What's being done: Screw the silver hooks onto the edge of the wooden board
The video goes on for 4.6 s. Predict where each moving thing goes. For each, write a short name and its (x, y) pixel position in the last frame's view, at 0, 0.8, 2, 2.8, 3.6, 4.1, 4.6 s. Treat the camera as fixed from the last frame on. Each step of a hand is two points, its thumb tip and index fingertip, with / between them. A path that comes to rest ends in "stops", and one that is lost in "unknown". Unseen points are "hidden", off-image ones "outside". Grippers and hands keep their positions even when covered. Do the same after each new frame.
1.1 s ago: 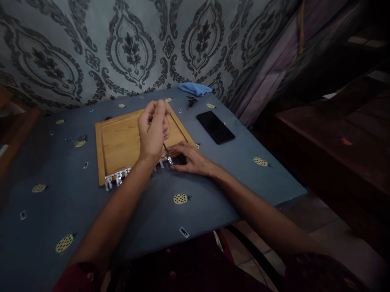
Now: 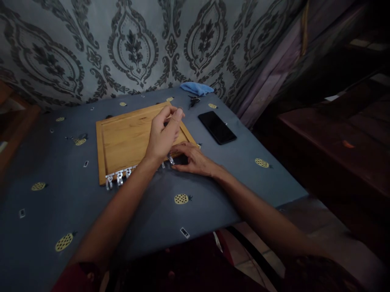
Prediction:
yellow-handled screwdriver: hidden (166, 128) (165, 144) (167, 147) (168, 147) stops
left hand: (187, 101)/(181, 119) (186, 107)/(177, 124) (163, 88)/(174, 120) (173, 100)/(178, 125) (175, 105)/(175, 116) (196, 113)/(188, 128) (178, 103)/(178, 128)

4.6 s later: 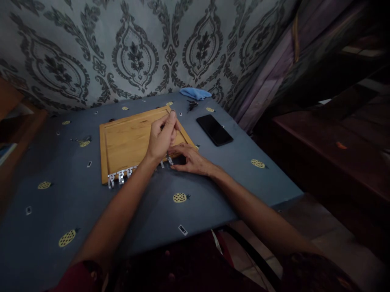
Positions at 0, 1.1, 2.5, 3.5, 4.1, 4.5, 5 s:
left hand: (175, 107)/(176, 129) (171, 105)/(172, 127) (185, 102)/(181, 133) (153, 91)/(164, 118) (161, 101)/(167, 125) (177, 106)/(177, 126) (181, 103)/(180, 130)

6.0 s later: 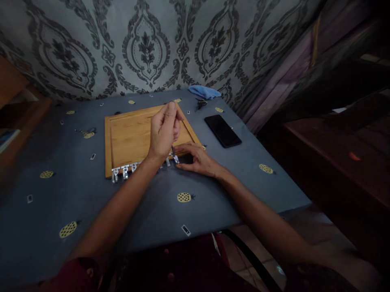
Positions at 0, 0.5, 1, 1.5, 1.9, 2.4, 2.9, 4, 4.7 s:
yellow-handled screwdriver: (172, 146) (173, 147) (174, 148) (174, 148) hidden hidden hidden (155, 149) (159, 142)
left hand: (172, 91)/(179, 119) (187, 104)/(187, 126) (209, 122)/(198, 139) (206, 118)/(197, 130) (208, 132)/(207, 131) (196, 106)/(192, 126) (209, 115)/(200, 129) (161, 107)/(161, 126) (113, 134)/(119, 136)
right hand: (175, 166)/(170, 151) (175, 165)/(170, 151) (175, 164)/(171, 154) (175, 165)/(170, 151) (175, 165)/(171, 153) (176, 166)/(172, 152) (176, 165)/(172, 154) (183, 152)/(180, 144) (170, 152)/(164, 155)

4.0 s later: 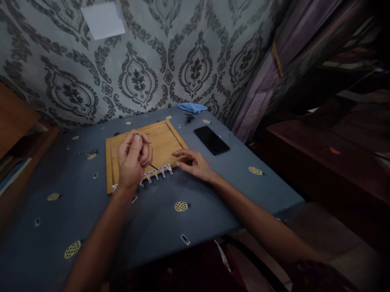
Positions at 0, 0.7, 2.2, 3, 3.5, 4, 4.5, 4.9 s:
yellow-handled screwdriver: (149, 163) (155, 157) stops
silver hook: (88, 153) (88, 153) hidden (147, 181) (159, 185) (158, 184) (172, 179) (187, 172)
left hand: (145, 133)/(148, 145) (113, 154)/(119, 155) unknown
right hand: (175, 163)/(172, 157) (164, 165)/(159, 168) (180, 150)/(178, 150) (151, 194)/(149, 192) (160, 197)/(157, 198) (161, 196)/(158, 198) (176, 187)/(173, 191) (187, 178)/(187, 187)

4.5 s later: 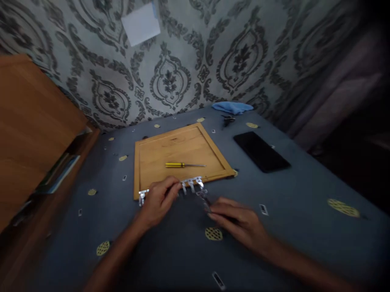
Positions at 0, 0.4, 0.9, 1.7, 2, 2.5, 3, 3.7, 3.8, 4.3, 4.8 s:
silver hook: (204, 201) (224, 194) (217, 191) (212, 182) (212, 181) (212, 180) (212, 180) (211, 181) stops
left hand: (180, 183)/(178, 194) (195, 177)/(197, 179) (198, 176)/(203, 177) (205, 189)/(207, 169) (207, 188)/(207, 169) (208, 186)/(207, 169) (207, 189)/(206, 168) stops
right hand: (208, 213)/(203, 216) (223, 202)/(222, 213) (217, 198)/(215, 203) (208, 186)/(212, 195) (208, 185)/(215, 195) (209, 185)/(214, 195) (223, 190)/(215, 186) (221, 192)/(208, 186) stops

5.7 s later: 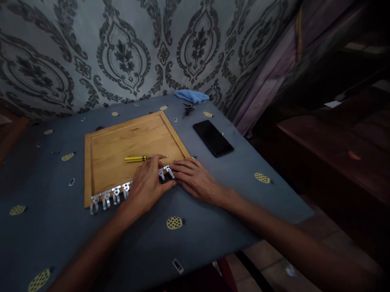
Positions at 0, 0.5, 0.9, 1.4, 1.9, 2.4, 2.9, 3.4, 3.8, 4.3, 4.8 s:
left hand: (170, 179)/(165, 159) (169, 177)/(165, 158) (169, 177)/(166, 159) (171, 176)/(167, 158) (170, 179)/(167, 159) (169, 179)/(166, 161) (170, 178)/(166, 161) (169, 179)/(167, 162) (169, 171)/(163, 161) (44, 164)/(51, 151) (50, 162)/(64, 155)
right hand: (178, 180)/(166, 176) (177, 180)/(166, 176) (177, 180)/(166, 176) (177, 180)/(167, 177) (185, 176)/(177, 178) (184, 174)/(177, 177) (183, 177)/(172, 173) (181, 178)/(170, 175) (183, 177)/(168, 174) stops

